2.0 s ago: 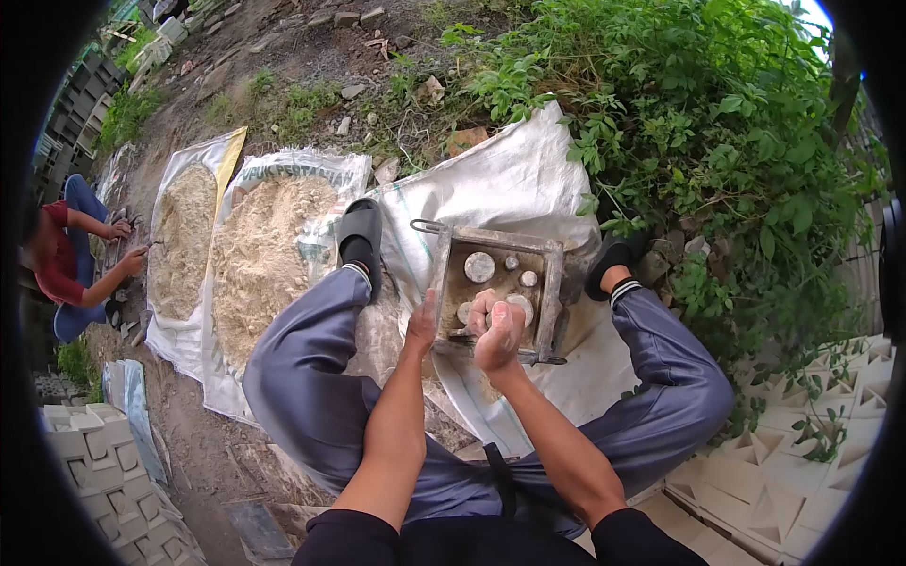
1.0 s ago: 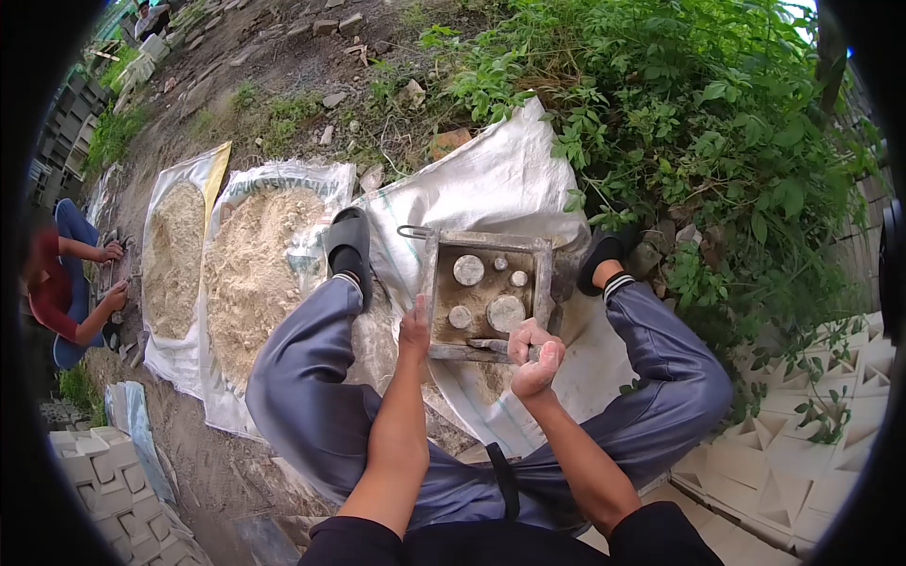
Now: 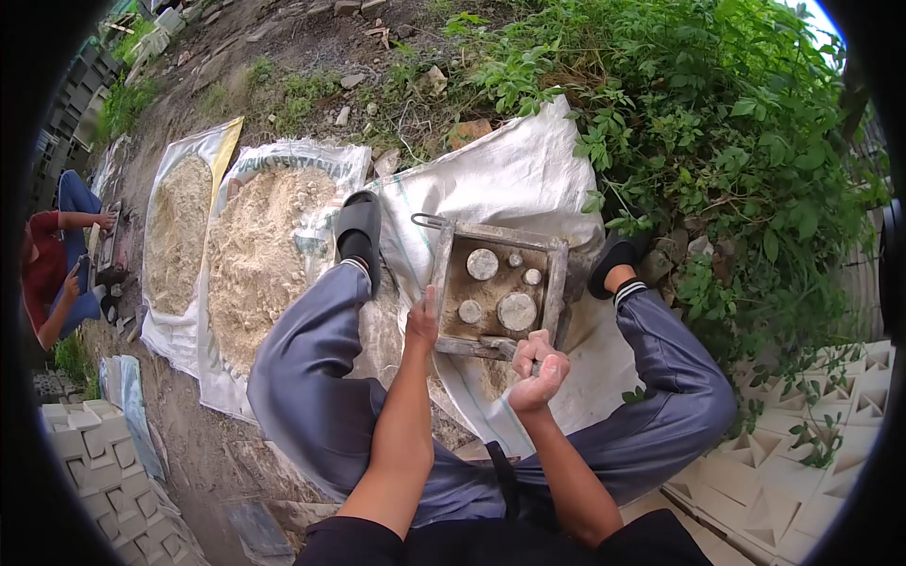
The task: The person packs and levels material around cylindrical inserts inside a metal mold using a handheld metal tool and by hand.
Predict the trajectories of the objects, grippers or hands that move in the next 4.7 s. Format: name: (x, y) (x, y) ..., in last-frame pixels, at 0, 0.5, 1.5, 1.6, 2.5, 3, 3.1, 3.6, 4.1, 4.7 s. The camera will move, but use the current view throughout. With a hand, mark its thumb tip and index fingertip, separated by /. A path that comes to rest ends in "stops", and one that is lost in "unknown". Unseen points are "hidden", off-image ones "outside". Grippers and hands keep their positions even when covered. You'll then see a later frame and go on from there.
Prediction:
small metal hammer: (517, 355) (479, 344) (496, 352) (499, 350) (558, 350) (558, 347) (554, 342) (551, 346) (594, 328) (604, 314)
left hand: (430, 288)/(432, 299) (428, 289)/(432, 300) (429, 287)/(432, 293) (427, 291)/(431, 300) (431, 288)/(434, 300) (440, 289)/(439, 297) (439, 289)/(436, 297) (440, 289)/(435, 293) (443, 292)/(423, 278) (484, 328)/(486, 292)
right hand: (551, 354)/(531, 370) (525, 330)/(499, 357) (539, 358)/(520, 378) (540, 361)/(519, 379) (594, 350)/(572, 371) (597, 345)/(575, 361) (590, 327)/(565, 347) (547, 349)/(556, 342) (584, 325)/(585, 327) (609, 288)/(595, 299)

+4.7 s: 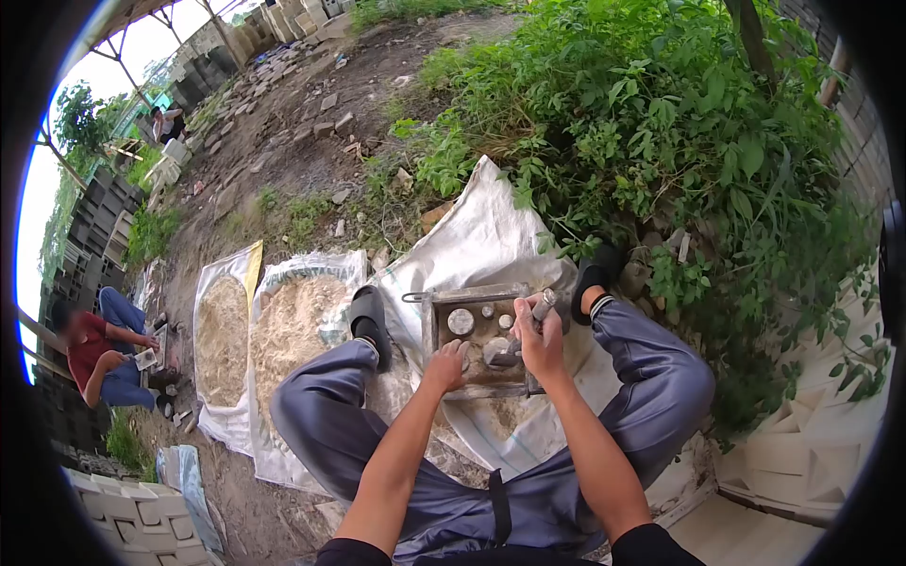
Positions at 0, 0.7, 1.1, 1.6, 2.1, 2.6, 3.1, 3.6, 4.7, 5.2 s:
small metal hammer: (525, 327) (511, 329) (516, 320) (528, 325) (543, 326) (548, 288) (528, 250) (524, 273) (557, 287) (560, 284)
left hand: (472, 373)/(467, 342) (478, 360)/(477, 348) (473, 349)/(466, 338) (454, 352)/(445, 340) (480, 357)/(474, 332) (506, 371)/(508, 352) (510, 337)/(503, 328) (469, 367)/(459, 347) (494, 358)/(498, 348) (517, 364)/(520, 356)
right hand: (519, 304)/(516, 317) (503, 309)/(504, 322) (503, 299)/(506, 310) (519, 297)/(517, 307) (536, 291)/(535, 304) (531, 248)/(534, 264) (526, 198)/(525, 225) (512, 227)/(515, 246) (538, 252)/(553, 245) (545, 245)/(543, 260)

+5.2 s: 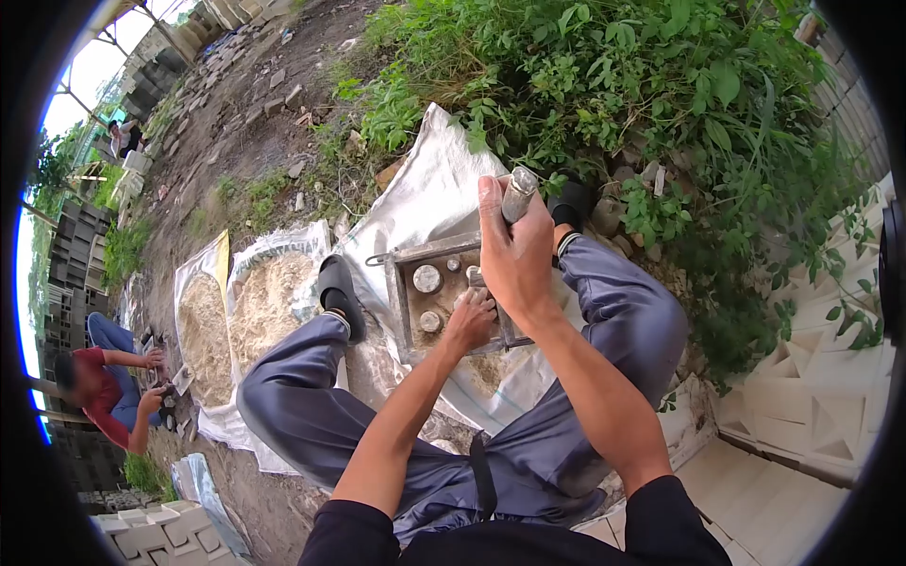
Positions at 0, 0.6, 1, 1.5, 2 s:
small metal hammer: (510, 226) (494, 239) (493, 238) (505, 233) (490, 237)
left hand: (490, 317)/(493, 308) (429, 328)/(432, 315) (452, 338)/(431, 340) (468, 331)/(460, 329) (469, 309)/(444, 304)

